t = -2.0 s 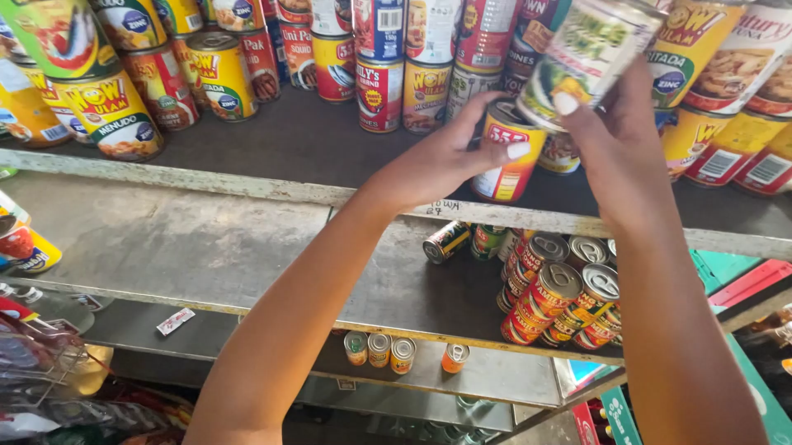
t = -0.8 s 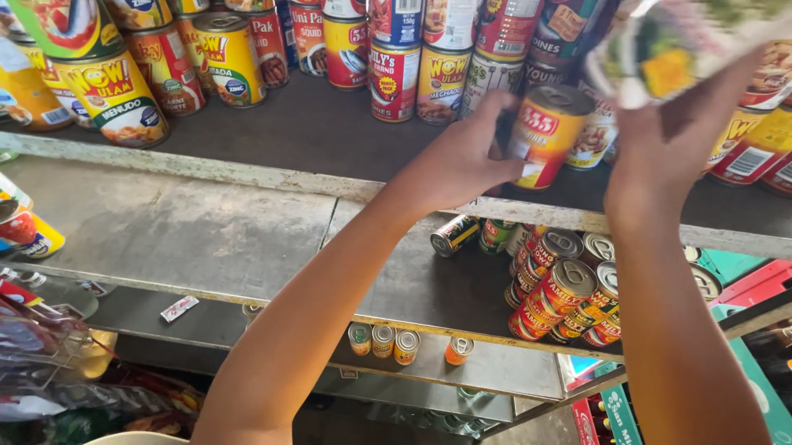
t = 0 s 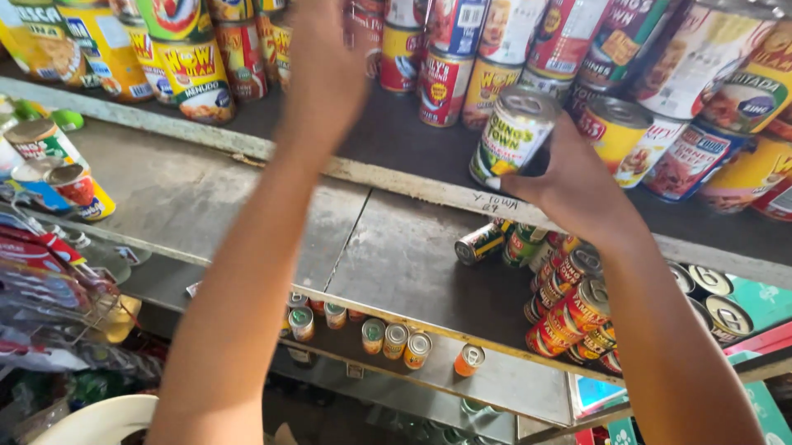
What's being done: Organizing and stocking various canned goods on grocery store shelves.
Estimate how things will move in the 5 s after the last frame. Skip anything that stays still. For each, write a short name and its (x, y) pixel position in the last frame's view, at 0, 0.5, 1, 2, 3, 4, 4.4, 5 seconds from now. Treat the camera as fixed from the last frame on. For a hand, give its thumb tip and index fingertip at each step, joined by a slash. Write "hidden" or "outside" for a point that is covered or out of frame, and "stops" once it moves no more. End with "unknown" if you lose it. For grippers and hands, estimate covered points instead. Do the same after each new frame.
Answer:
white and green Young's Town mackerel can: (512, 138) (510, 144) (515, 145) (519, 150) hidden (481, 135) stops
red and yellow 555 sardines can: (610, 136) (610, 136) (610, 136) (610, 136) (634, 114) (767, 55) (641, 85) (634, 72)
yellow Wow Ulam afritada can: (282, 52) (276, 52) (463, 42) (572, 52) (586, 79) (599, 162) (588, 183) (574, 171)
left hand: (353, 22)/(352, 3) (333, 66)/(302, 7) (480, 11)/(441, 4) (582, 88)/(548, 15) (606, 142)/(565, 41) (603, 197)/(588, 120) (631, 160)/(589, 109) (595, 173)/(585, 112)
right hand: (500, 182)/(525, 115) (499, 179)/(525, 130) (506, 180)/(530, 130) (507, 182)/(542, 147) (556, 156)/(562, 121) outside (658, 86)/(744, 21) (590, 145)/(606, 100)

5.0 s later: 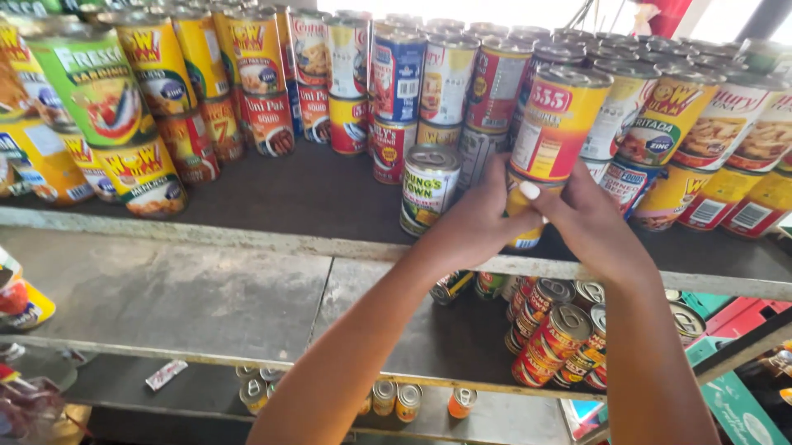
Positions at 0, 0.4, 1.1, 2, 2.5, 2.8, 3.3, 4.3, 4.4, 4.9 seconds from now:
red and yellow 555 sardines can: (557, 124) (554, 127) (559, 117) (575, 122) (567, 122) (563, 121) (565, 122) (573, 123) stops
yellow Wow Ulam afritada can: (525, 213) (532, 201) (576, 225) (582, 234) (559, 224) (549, 220) (571, 229) (581, 235) (582, 235) (580, 228)
left hand: (543, 215)/(523, 160) (542, 215)/(524, 158) (554, 213)/(532, 152) (573, 211)/(537, 149) (562, 206)/(539, 159) (554, 200)/(535, 166) (573, 215)/(537, 155) (559, 227)/(532, 154) (559, 230)/(530, 156) (550, 227)/(518, 172)
right hand: (534, 189)/(539, 147) (535, 190)/(538, 150) (550, 195)/(550, 146) (570, 182)/(569, 140) (566, 177)/(564, 138) (561, 178)/(558, 145) (605, 169)/(585, 153) (577, 209)/(563, 204) (574, 221)/(562, 216) (582, 212)/(576, 219)

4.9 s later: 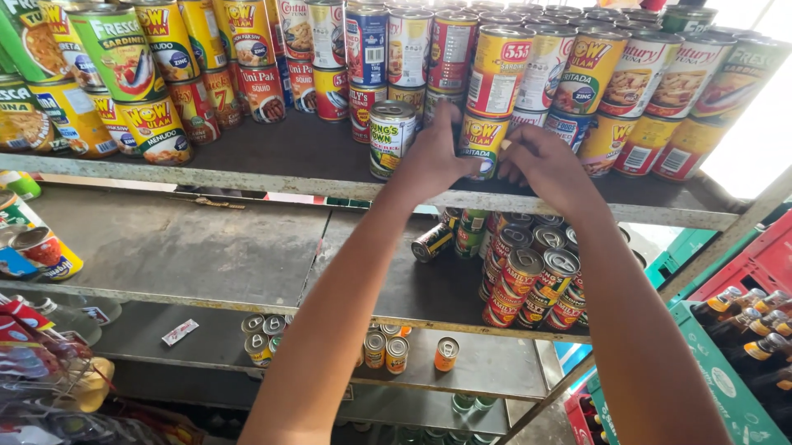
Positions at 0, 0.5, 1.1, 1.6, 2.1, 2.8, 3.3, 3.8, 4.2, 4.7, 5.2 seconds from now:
white and green Young's Town mackerel can: (391, 140) (391, 140) (391, 140) (391, 140) (391, 140) (391, 140) (387, 142) (394, 142) (413, 115) (400, 65) (391, 61)
yellow Wow Ulam afritada can: (481, 146) (481, 139) (480, 135) stops
green Fresca sardines can: (118, 53) (118, 53) (118, 53) (118, 53) (100, 56) (347, 50) (391, 62) (397, 57) (319, 73) (386, 131) (385, 136)
left hand: (481, 162)/(455, 118) (478, 154)/(457, 113) (470, 152)/(458, 113) (475, 119)/(476, 71) (145, 56)/outside (354, 41)/(332, 28) (405, 72)/(365, 11) (413, 96)/(372, 27) (349, 98)/(283, 47) (397, 159)/(363, 93) (397, 162)/(360, 104)
right hand: (506, 149)/(504, 156) (496, 151)/(498, 152) (491, 162)/(493, 154) (497, 164)/(493, 151) (491, 166)/(490, 155) (416, 147)/(425, 121) (392, 153)/(400, 118) (386, 159)/(405, 112) (400, 141)/(423, 93) (384, 86)/(400, 39) (368, 105)/(385, 59)

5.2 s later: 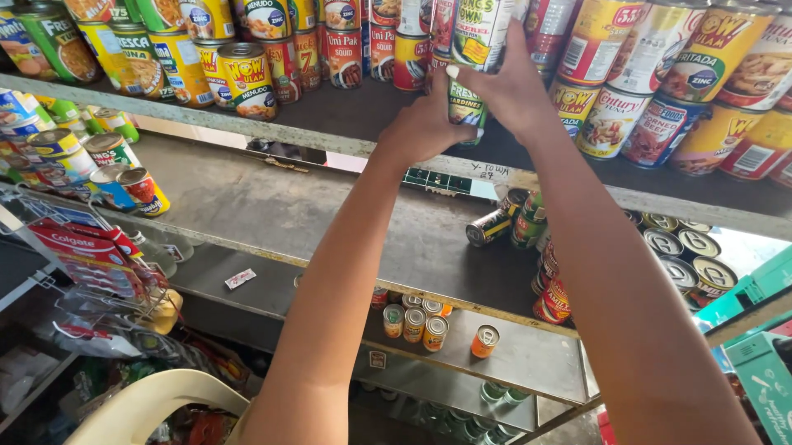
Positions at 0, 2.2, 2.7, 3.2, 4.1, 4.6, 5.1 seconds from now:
white and green Young's Town mackerel can: (485, 27) (520, 44) (526, 49) (530, 50) outside (616, 31) (584, 40)
yellow Wow Ulam menudo can: (249, 82) hidden hidden hidden (581, 48) (575, 120) (554, 118)
right hand: (455, 73)/(481, 24) (490, 74)/(540, 16) (492, 78)/(536, 26) (489, 80)/(534, 26) (672, 23)/outside (579, 79)/(614, 25) (561, 88)/(584, 29)

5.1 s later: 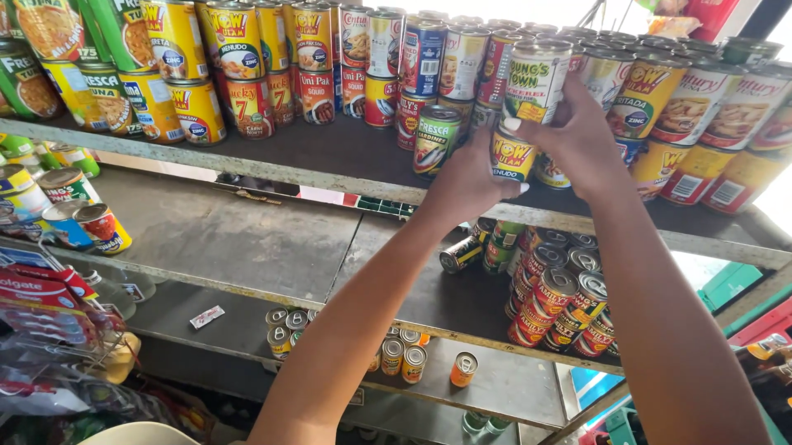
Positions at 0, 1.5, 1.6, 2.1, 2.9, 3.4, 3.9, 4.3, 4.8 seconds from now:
white and green Young's Town mackerel can: (533, 87) (493, 155) (495, 154) (492, 158) (488, 163) (490, 162) (491, 160) (507, 133) (494, 83)
green Fresca sardines can: (434, 141) (434, 141) (434, 141) (445, 139) (514, 83) (504, 80) (508, 81) (424, 124) (469, 155)
yellow Wow Ulam menudo can: (512, 155) (347, 128) (357, 129) stops
left hand: (521, 186)/(499, 136) (363, 129)/(325, 107) (369, 130)/(328, 102) (456, 138)/(435, 97) (529, 119)/(492, 92) (518, 117)/(487, 89) (523, 116)/(487, 90) (446, 138)/(411, 111) (474, 185)/(454, 124)
right hand: (517, 128)/(532, 78) (476, 190)/(505, 123) (477, 189)/(504, 123) (481, 182)/(496, 131) (473, 189)/(501, 147) (478, 183)/(499, 143) (476, 189)/(502, 140) (493, 161)/(521, 113) (473, 117)/(496, 70)

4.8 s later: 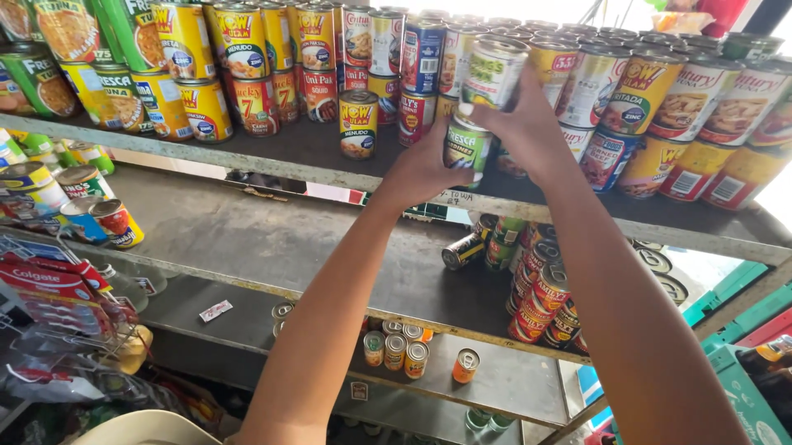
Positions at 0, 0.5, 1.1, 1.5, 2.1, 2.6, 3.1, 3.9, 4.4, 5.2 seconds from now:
white and green Young's Town mackerel can: (491, 77) (496, 82) (490, 148) (488, 152) (491, 151) (488, 151) (521, 134) (502, 149) (491, 150) (491, 154)
green Fresca sardines can: (467, 148) (467, 153) (440, 142) (440, 142) (440, 142) (452, 140) (476, 139) (477, 129) stops
yellow Wow Ulam menudo can: (358, 124) (358, 124) (359, 114) (388, 41) (454, 72) (468, 75) (494, 75) (502, 70) stops
yellow Wow Ulam menudo can: (243, 42) (243, 42) (243, 42) (243, 42) (243, 42) (243, 42) (243, 42) (243, 42) (239, 29) (298, 30)
left hand: (472, 178)/(453, 118) (475, 178)/(455, 120) (376, 121)/(320, 64) (419, 67)/(372, 44) (462, 113)/(434, 80) (464, 138)/(446, 107) (476, 148)/(462, 118) (481, 139)/(477, 104) (262, 58)/(240, 5) (311, 39)/(280, 1)
right hand: (471, 111)/(494, 64) (482, 116)/(496, 85) (474, 178)/(505, 118) (473, 179)/(510, 122) (476, 180)/(511, 124) (473, 185)/(513, 115) (499, 158)/(540, 107) (485, 173)/(514, 116) (471, 178)/(507, 124) (480, 172)/(502, 127)

